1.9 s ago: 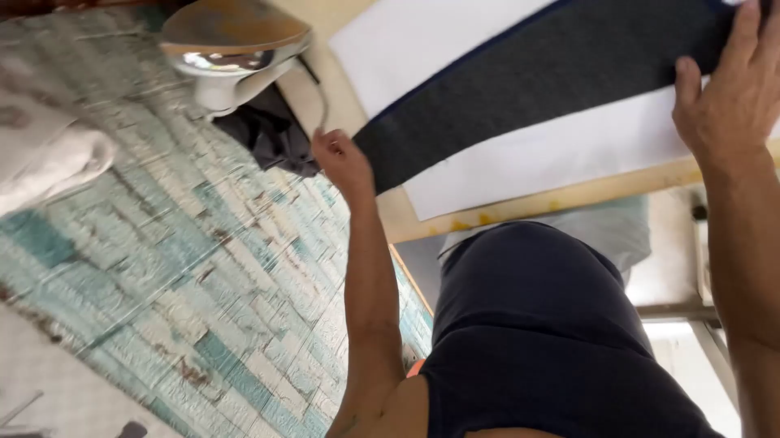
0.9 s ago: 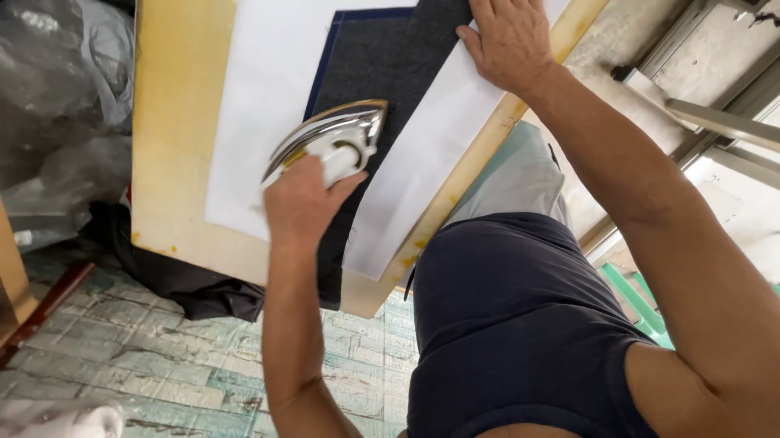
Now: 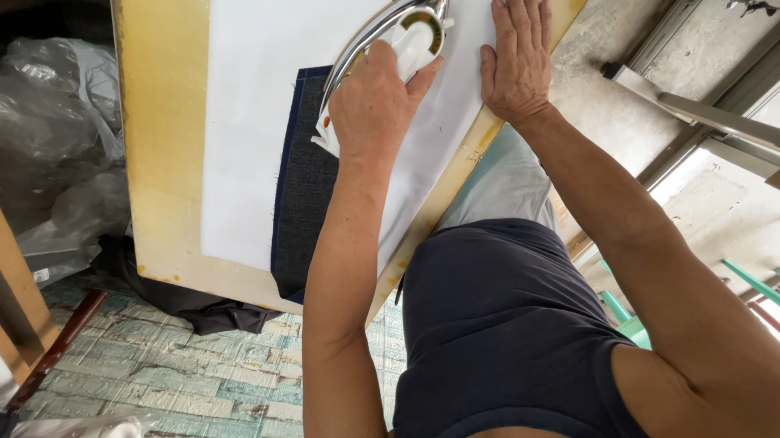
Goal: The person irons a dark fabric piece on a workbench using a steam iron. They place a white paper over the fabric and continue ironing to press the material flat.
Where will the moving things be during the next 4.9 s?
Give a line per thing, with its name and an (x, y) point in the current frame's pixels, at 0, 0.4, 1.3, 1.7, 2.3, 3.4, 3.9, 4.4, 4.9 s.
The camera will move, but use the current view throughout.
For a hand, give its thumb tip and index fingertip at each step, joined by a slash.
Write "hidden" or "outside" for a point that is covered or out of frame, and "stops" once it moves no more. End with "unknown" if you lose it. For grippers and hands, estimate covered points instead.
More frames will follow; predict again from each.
white and chrome iron: (388, 61) (394, 43) (394, 39) (392, 41) (395, 40) (403, 52) (404, 55) (403, 58) (388, 129)
left hand: (442, 63)/(384, 77) (451, 45)/(393, 61) (434, 42)/(378, 60) (437, 41)/(382, 61) (444, 37)/(385, 59) (411, 32)/(391, 79) (409, 37)/(389, 80) (420, 38)/(398, 82) (383, 117)/(383, 150)
right hand: (487, 44)/(496, 1) (486, 38)/outside (496, 59)/outside (494, 60)/outside (524, 49)/outside (500, 40)/outside (503, 44)/outside (509, 41)/outside (462, 72)/(437, 29)

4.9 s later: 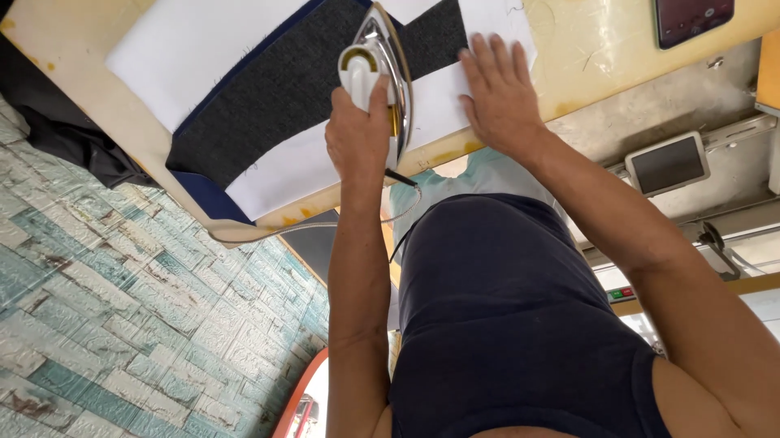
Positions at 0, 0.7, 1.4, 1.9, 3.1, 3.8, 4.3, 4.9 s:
white and chrome iron: (378, 91) (355, 48) (350, 48) (349, 48) (12, 87) (48, 80) (30, 72) (30, 72)
dark fabric piece with blue edging: (283, 91) (283, 91) (283, 91) (283, 91) (300, 101) (293, 101) (308, 86) (308, 86)
left hand: (382, 78)/(362, 105) (339, 19)/(330, 48) (326, 18)/(326, 49) (334, 18)/(326, 44) outside (41, 106)/(33, 94) (279, 175)/(263, 160) (286, 175)/(268, 160)
right hand: (460, 96)/(465, 49) (443, 82)/(440, 32) (450, 90)/(451, 41) (454, 91)/(455, 43) (471, 52)/(487, 46) (490, 52)/(495, 42) (642, 80)/(676, 60) (695, 63)/(721, 17)

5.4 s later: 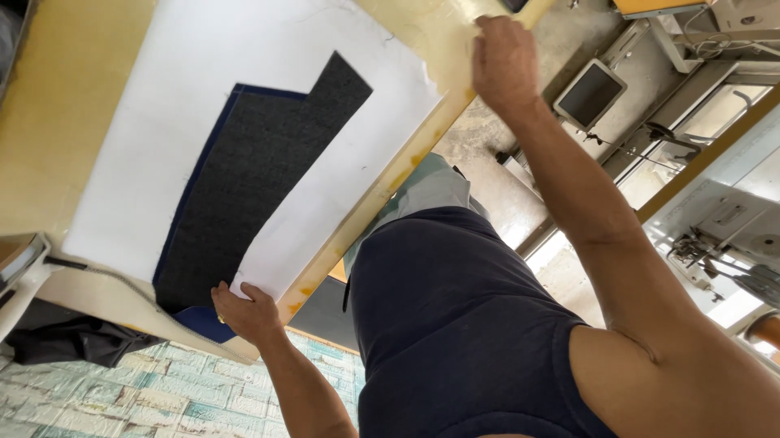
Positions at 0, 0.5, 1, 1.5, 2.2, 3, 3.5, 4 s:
dark fabric piece with blue edging: (247, 176) (255, 182) (265, 173) (248, 183) (269, 168) (281, 128) stops
left hand: (240, 287)/(221, 285) (195, 295)/(173, 296) (180, 298)/(147, 298) (190, 313)/(181, 316) (192, 331)/(195, 320) (279, 161)/(264, 149) outside outside
right hand: (480, 39)/(479, 25) (359, 70)/(377, 50) (362, 64)/(386, 76) (359, 51)/(361, 49) (383, 13)/(389, 10) unknown

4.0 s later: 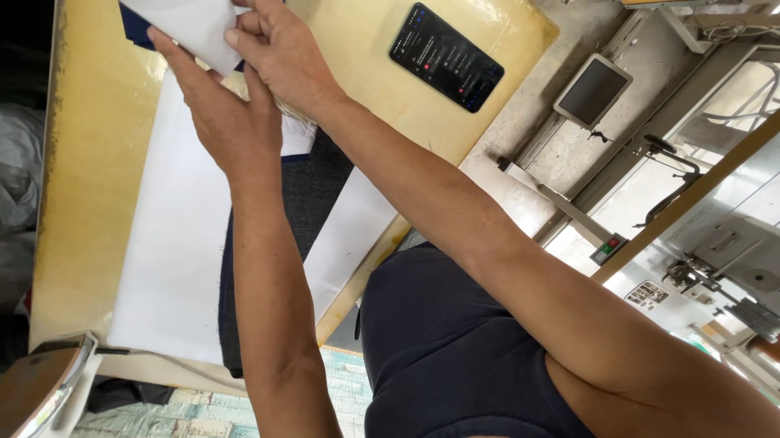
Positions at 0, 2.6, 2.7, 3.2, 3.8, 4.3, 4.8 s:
white interfacing paper strip: (195, 27) (180, 326) (230, 284) (311, 264) (374, 255) (374, 233) (375, 221)
left hand: (239, 61)/(154, 35) (191, 346)/(183, 343) (231, 306)/(227, 301) (344, 274)/(338, 266) (384, 274)/(371, 260) (381, 250)/(338, 221) (407, 262)/(366, 234)
right hand: (228, 34)/(213, 1) (312, 122)/(310, 106) (311, 192)/(306, 174) (338, 250)/(333, 243) (377, 229)/(364, 213) (387, 219)/(381, 223) (364, 175)/(358, 172)

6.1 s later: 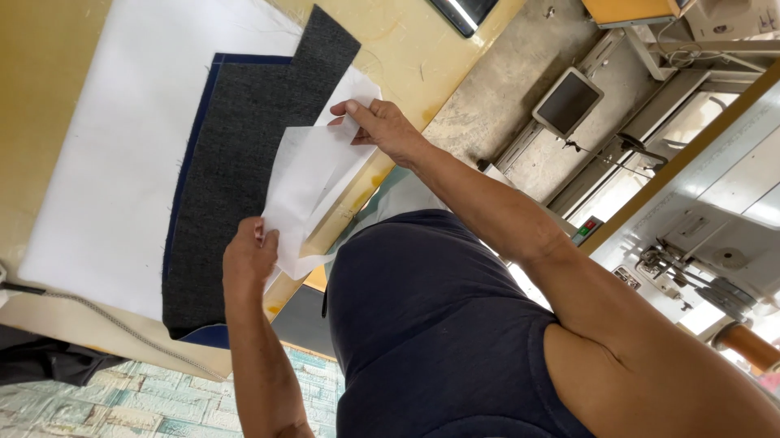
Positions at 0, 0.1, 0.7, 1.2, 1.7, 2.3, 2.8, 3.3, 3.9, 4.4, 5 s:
white interfacing paper strip: (305, 183) (303, 181) (302, 131) (277, 163) (294, 167) (306, 173) (275, 178) (288, 134) (240, 125) (253, 145) (255, 126)
left hand: (273, 233)/(264, 224) (276, 218)/(252, 194) (315, 157)/(311, 159) (216, 142)/(213, 145) (222, 189)/(217, 188) (232, 210)/(226, 205) (223, 162)/(205, 127) (297, 163)/(289, 146) (217, 177)/(214, 186) (158, 193)/(166, 176) (207, 182)/(216, 177)
right hand: (346, 102)/(334, 112) (333, 108)/(321, 119) (334, 171)/(319, 143) (361, 184)/(348, 183) (393, 129)/(381, 129) (388, 121)/(390, 126) (365, 185)/(367, 164) (285, 107)/(290, 111) (292, 53)/(294, 50) (333, 100)/(342, 108) (324, 72)/(323, 76)

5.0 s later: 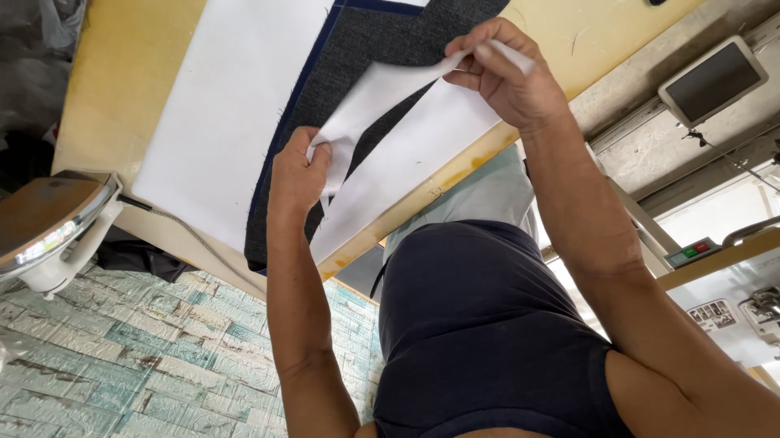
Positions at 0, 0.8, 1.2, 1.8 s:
white interfacing paper strip: (378, 97) (355, 73) (359, 70) (350, 67)
left hand: (317, 147)/(325, 140) (306, 118)/(297, 141) (306, 116)/(297, 141) (316, 94)/(301, 81)
right hand: (475, 48)/(471, 51) (442, 15)/(450, 11) outside (369, 100)/(365, 47)

